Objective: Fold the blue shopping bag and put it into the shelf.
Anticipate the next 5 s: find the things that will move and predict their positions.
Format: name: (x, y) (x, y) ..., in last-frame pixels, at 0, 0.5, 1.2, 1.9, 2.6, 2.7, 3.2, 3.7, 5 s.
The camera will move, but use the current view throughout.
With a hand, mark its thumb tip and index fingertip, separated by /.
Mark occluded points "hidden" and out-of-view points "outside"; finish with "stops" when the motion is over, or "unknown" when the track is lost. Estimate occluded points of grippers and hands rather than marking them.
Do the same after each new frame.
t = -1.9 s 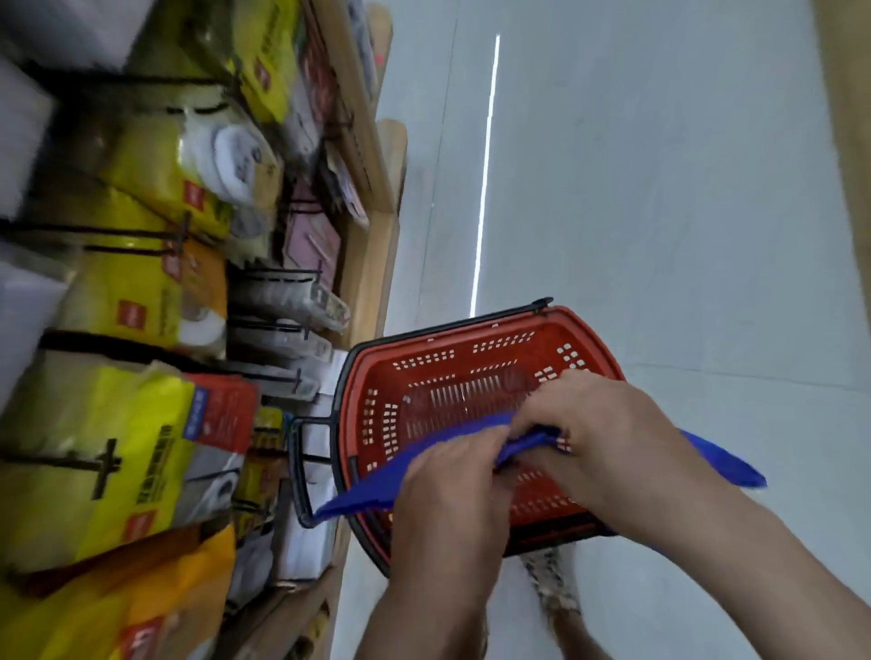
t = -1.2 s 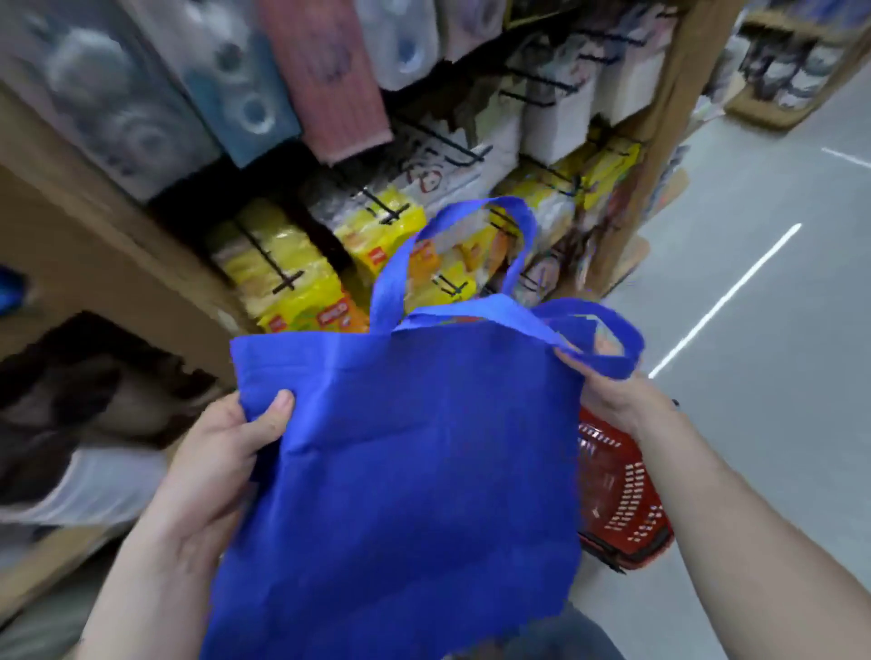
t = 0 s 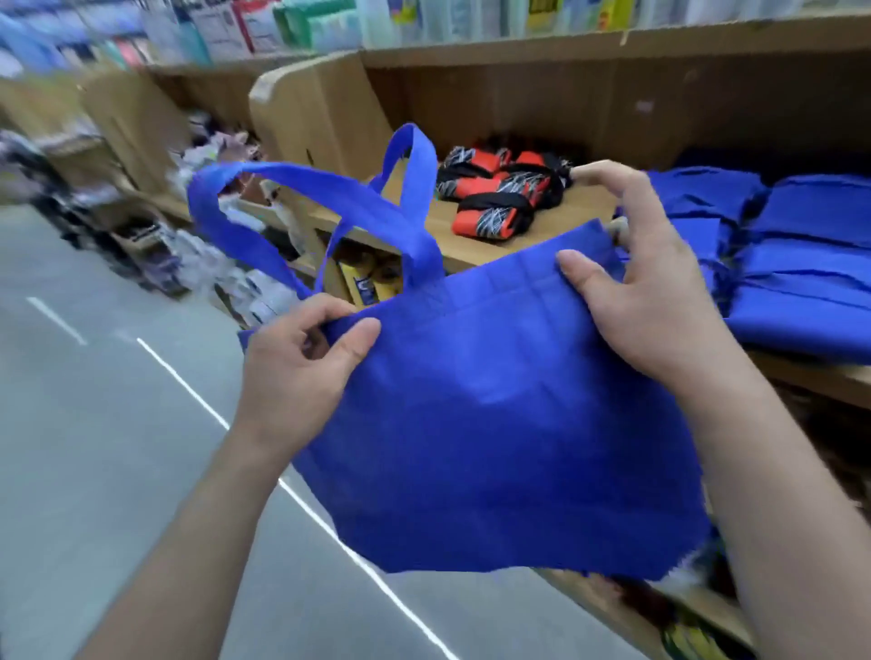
blue fabric shopping bag: (497, 415) (428, 242) (429, 189) (422, 180) (427, 198) (420, 191) (424, 204) (424, 212) (405, 156)
left hand: (377, 321)/(372, 326) (398, 90)/(390, 90) (389, 255)/(432, 223) (348, 197)/(346, 193) (327, 235)/(345, 214) (322, 229)/(329, 208) (350, 191)/(342, 169) (337, 247)/(366, 207) (409, 169)/(439, 132)
right hand: (559, 254)/(565, 189) (510, 108)/(519, 37) (434, 156)/(484, 86) (489, 234)/(495, 249) (532, 307)/(504, 263) (526, 301)/(496, 268) (521, 234)/(557, 221) (477, 304)/(500, 249) (457, 83)/(434, 11)

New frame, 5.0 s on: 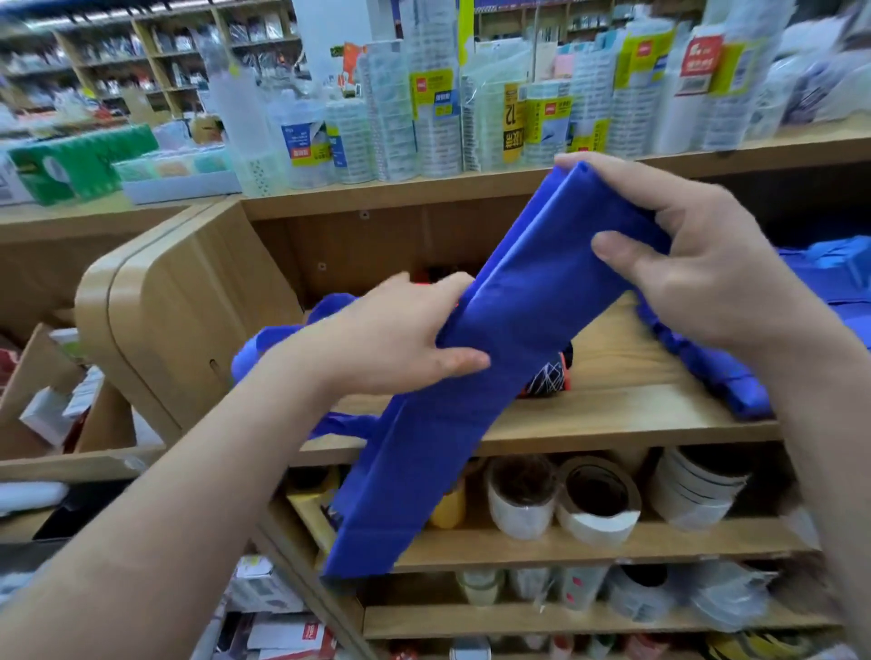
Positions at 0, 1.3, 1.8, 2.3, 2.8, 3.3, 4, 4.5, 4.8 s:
blue fabric shopping bag: (490, 340) (449, 263) (513, 365) (505, 428) (528, 411) (527, 404) (529, 375) (521, 416) (618, 390)
left hand: (486, 353)/(489, 292) (447, 336)/(449, 342) (444, 384)/(427, 308) (487, 367)/(488, 357) (468, 451)/(506, 365) (489, 438)/(501, 414) (532, 403)/(479, 348) (508, 424)/(514, 378) (425, 392)/(430, 366)
right hand: (594, 243)/(557, 161) (515, 353)/(497, 292) (505, 318)/(528, 286) (504, 313)/(507, 310) (540, 327)/(541, 309) (525, 340)/(521, 321) (584, 306)/(542, 328) (495, 458)/(522, 390) (598, 407)/(601, 361)

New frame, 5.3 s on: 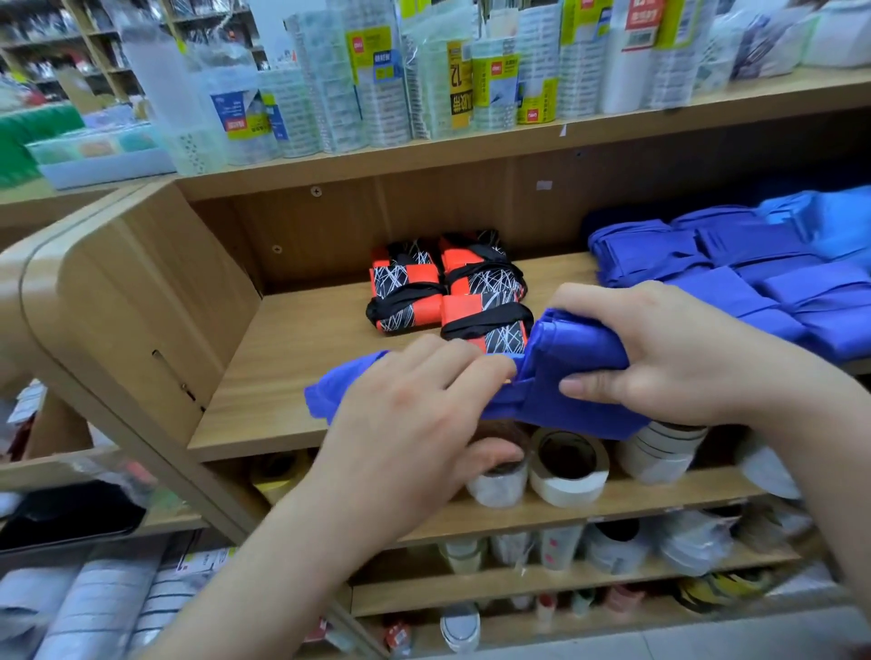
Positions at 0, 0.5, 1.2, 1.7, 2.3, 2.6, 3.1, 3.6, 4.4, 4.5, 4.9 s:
blue fabric shopping bag: (574, 370) (609, 375) (554, 409) (610, 463) (564, 436) (526, 385) (586, 448) (570, 427) (518, 357) (515, 357) (537, 366)
left hand: (510, 444)/(496, 378) (390, 434)/(383, 428) (387, 309)/(439, 248) (475, 382)/(504, 364) (380, 262)/(461, 273) (399, 249)/(484, 255) (442, 407)/(491, 269) (421, 248)/(478, 268) (464, 306)/(473, 323) (472, 313)/(474, 320) (471, 329)/(494, 317)
right hand: (555, 387)/(559, 341) (585, 388)/(579, 349) (547, 409)/(477, 365) (587, 474)/(518, 449) (544, 432)/(500, 336) (518, 394)/(464, 340) (558, 427)/(519, 398) (547, 417)/(496, 303) (546, 373)/(518, 342) (529, 372)/(514, 341) (536, 342)/(553, 293)

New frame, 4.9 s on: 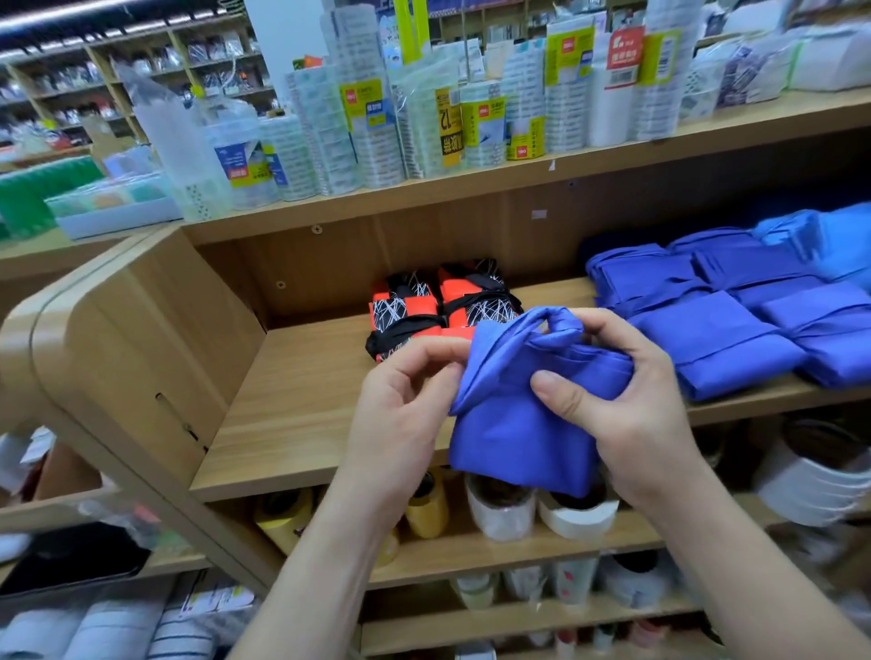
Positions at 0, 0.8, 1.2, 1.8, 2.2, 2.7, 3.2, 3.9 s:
blue fabric shopping bag: (528, 406) (549, 378) (564, 358) (576, 336) (576, 327) (597, 313) (574, 269) (572, 273)
left hand: (463, 368)/(484, 357) (529, 417)/(488, 411) (542, 414)/(533, 398) (540, 375)/(538, 389) (532, 345)/(508, 313) (579, 338)/(581, 310) (538, 284)/(550, 260) (564, 288)/(553, 270)
right hand: (526, 382)/(539, 334) (555, 347)/(562, 315) (573, 326)/(598, 310) (586, 332)/(630, 316) (639, 297)/(608, 314) (635, 292)/(611, 282) (654, 291)/(632, 269) (679, 295)/(676, 264)

